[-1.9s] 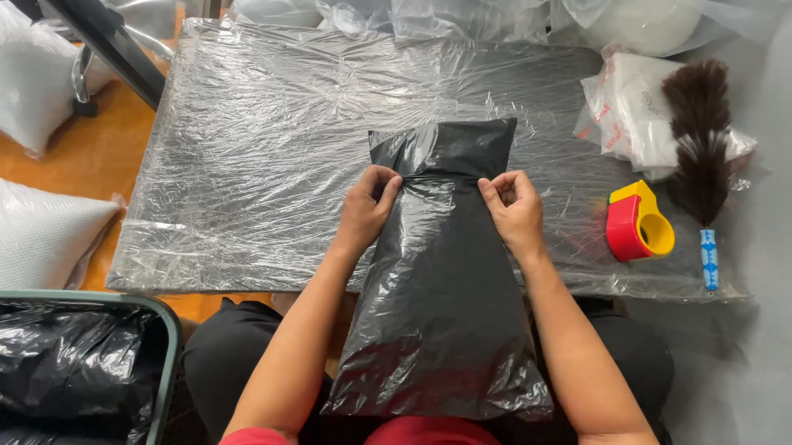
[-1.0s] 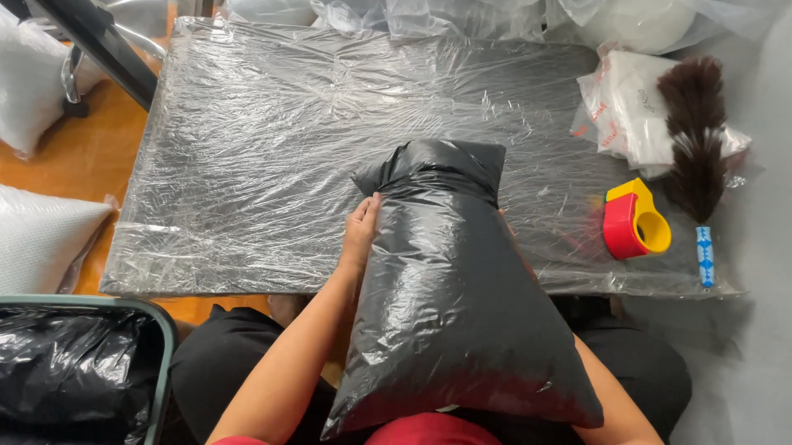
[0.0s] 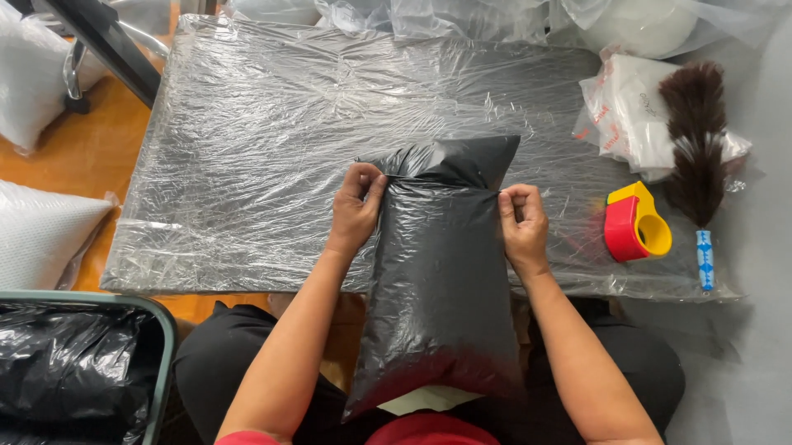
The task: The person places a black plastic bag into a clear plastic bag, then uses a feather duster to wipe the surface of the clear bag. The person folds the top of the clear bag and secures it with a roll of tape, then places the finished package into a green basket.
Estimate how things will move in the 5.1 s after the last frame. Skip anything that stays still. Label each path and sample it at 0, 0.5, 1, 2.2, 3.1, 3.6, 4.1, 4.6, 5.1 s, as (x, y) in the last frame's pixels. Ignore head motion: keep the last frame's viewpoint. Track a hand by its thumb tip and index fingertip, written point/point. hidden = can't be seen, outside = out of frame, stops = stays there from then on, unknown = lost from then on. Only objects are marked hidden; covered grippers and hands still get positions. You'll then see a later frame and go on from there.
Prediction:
black plastic-wrapped package: (436, 274) (428, 277) (424, 278) (429, 275) (392, 287) (380, 284) (378, 273) stops
left hand: (382, 180)/(382, 176) (380, 186)/(374, 202) (370, 208)/(376, 208) (383, 182)/(372, 181) (355, 201)/(346, 207) (344, 184)/(343, 191) (324, 162)/(324, 169) (330, 165)/(326, 174) (326, 168)/(322, 178)
right hand: (502, 195)/(503, 194) (501, 194)/(483, 209) (489, 223)/(490, 219) (444, 194)/(438, 174) (435, 217)/(436, 214) (439, 191)/(438, 195) (446, 189)/(448, 193) (442, 181)/(445, 191) (445, 181)/(442, 172)

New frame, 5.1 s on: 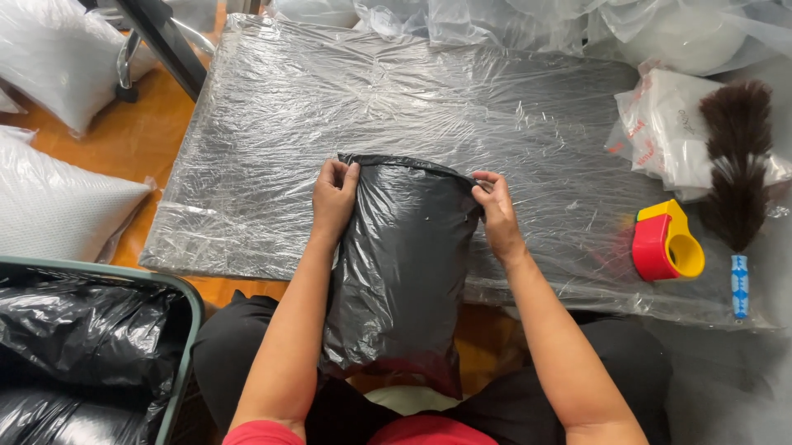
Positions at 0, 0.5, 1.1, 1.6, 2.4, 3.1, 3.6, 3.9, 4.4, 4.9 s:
black plastic-wrapped package: (401, 269) (407, 274) (470, 265) (482, 211) (457, 261) (456, 261) (461, 250) (451, 245) (397, 250) (57, 441)
left hand: (355, 167)/(351, 176) (368, 168)/(370, 187) (424, 185)/(408, 193) (431, 219)/(408, 217) (421, 319)/(410, 295) (438, 345)/(426, 319) (416, 277)/(392, 282) (449, 306)/(416, 272) (402, 338)/(378, 290) outside
right hand: (472, 186)/(469, 177) (484, 187)/(474, 201) (638, 213)/(614, 227) (543, 251)/(563, 256) (506, 331)/(530, 318) (497, 311)/(492, 300) (534, 244)/(549, 247) (511, 270)/(498, 259) (463, 289)/(465, 261) (375, 256)/(363, 227)

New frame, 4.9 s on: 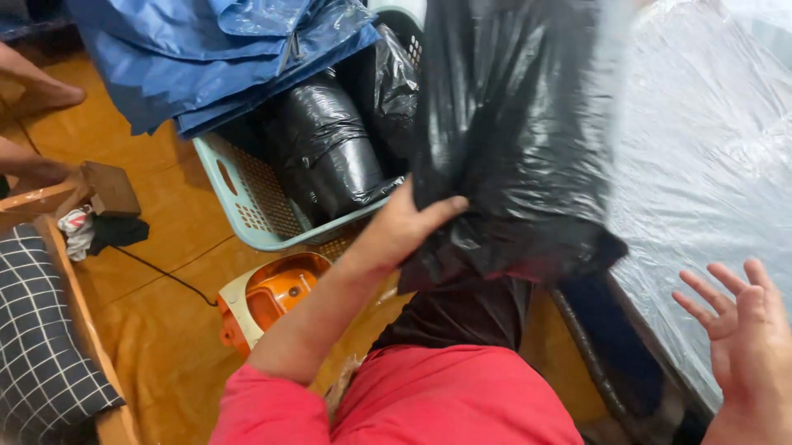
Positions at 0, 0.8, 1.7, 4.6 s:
black plastic-wrapped package: (514, 142) (285, 195) (265, 167) hidden
left hand: (458, 206)/(455, 179) (257, 233)/(264, 232) (290, 206)/(255, 191) (791, 334)/outside
right hand: (758, 288)/(756, 259) (756, 322)/(744, 312) (736, 323)/(731, 322) outside

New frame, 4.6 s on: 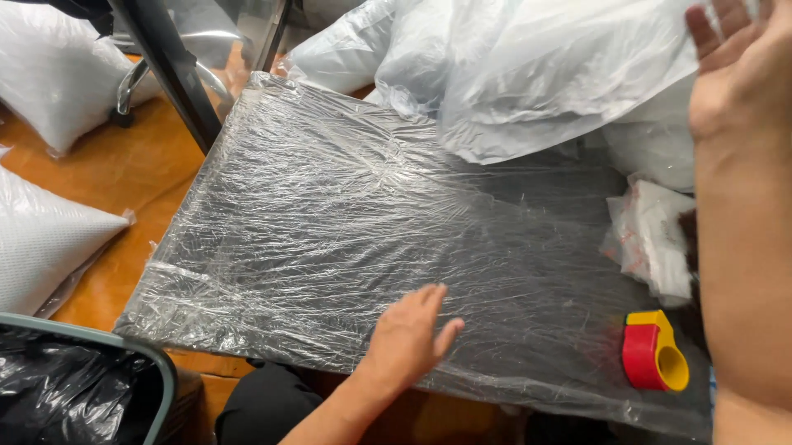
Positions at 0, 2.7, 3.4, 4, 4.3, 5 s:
white pillow in clear plastic bag: (563, 68) (553, 293) (553, 293) (519, 250) (518, 239) (500, 259)
brown feather duster with blue handle: (692, 241) (692, 241) outside (529, 282) (596, 270) (593, 243)
left hand: (457, 323)/(440, 285) outside (497, 367)/(506, 314) (442, 330)/(388, 274) (418, 320)/(391, 281) (380, 336)/(369, 329)
right hand: outside outside (729, 396)/(733, 393) (604, 383)/(599, 349) (617, 383)/(622, 354) (596, 396)/(615, 357)

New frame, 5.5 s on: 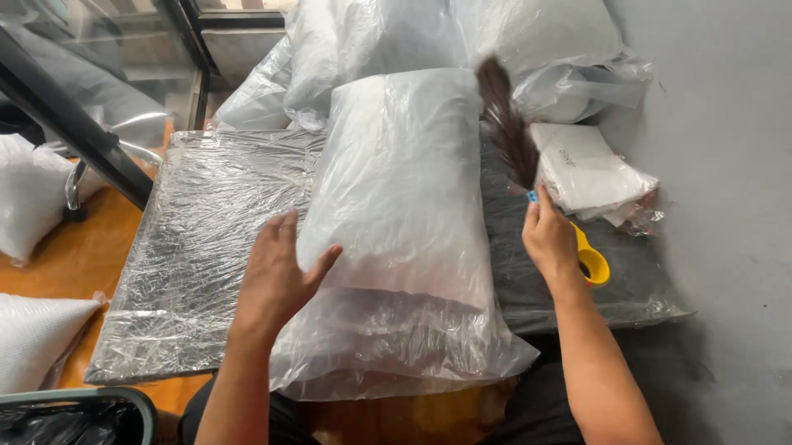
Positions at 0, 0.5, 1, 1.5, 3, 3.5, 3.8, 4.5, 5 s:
white pillow in clear plastic bag: (398, 222) (398, 222) (398, 222) (398, 222) (400, 217) (410, 216) (412, 214) (412, 209) (381, 225)
brown feather duster with blue handle: (511, 133) (436, 86) (297, 144) (341, 95) (456, 177) (511, 189) (527, 184) (454, 126) (130, 135)
left hand: (340, 251)/(291, 214) (399, 262)/(346, 214) (399, 267)/(347, 220) (399, 270)/(349, 223) (356, 263)/(316, 236) (361, 257)/(310, 231) (362, 262)/(301, 242) (344, 249)/(326, 258) (207, 277)/(240, 254)
right hand: (534, 206)/(540, 188) (499, 201)/(499, 175) (439, 240)/(429, 211) (482, 194)/(492, 169) (524, 242)/(526, 243) (509, 253)/(512, 264) (498, 252)/(497, 274) (391, 286)/(438, 259) (293, 269)/(316, 267)

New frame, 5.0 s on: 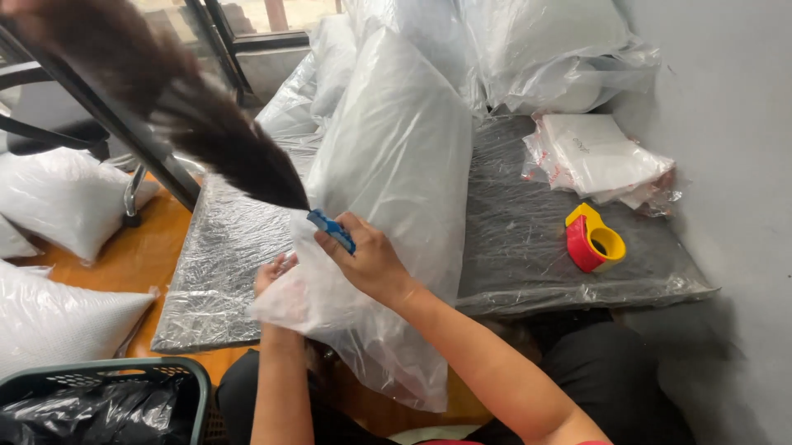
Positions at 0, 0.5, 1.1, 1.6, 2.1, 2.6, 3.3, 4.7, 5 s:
white pillow in clear plastic bag: (390, 204) (319, 222) (320, 214) (320, 214) (330, 213) (324, 208) (340, 205) (357, 207) (352, 214)
brown feather duster with blue handle: (192, 117) (403, 138) (351, 242) (376, 197) (320, 244) (303, 234) (442, 141) (379, 58) (435, 73)
left hand: (244, 248)/(270, 237) (279, 269)/(214, 258) (178, 283)/(165, 288) (193, 251)/(181, 264) (187, 289)/(192, 295) (206, 247)/(180, 235) (386, 261)/(355, 207) (380, 300)/(381, 304) (381, 304)/(382, 306)
right hand: (315, 236)/(334, 239) (454, 211)/(457, 190) (460, 324)/(450, 289) (477, 292)/(467, 261) (408, 326)/(398, 296) (420, 280)/(405, 255) (474, 217)/(476, 207) (466, 87)/(473, 81) (479, 80)/(499, 88)

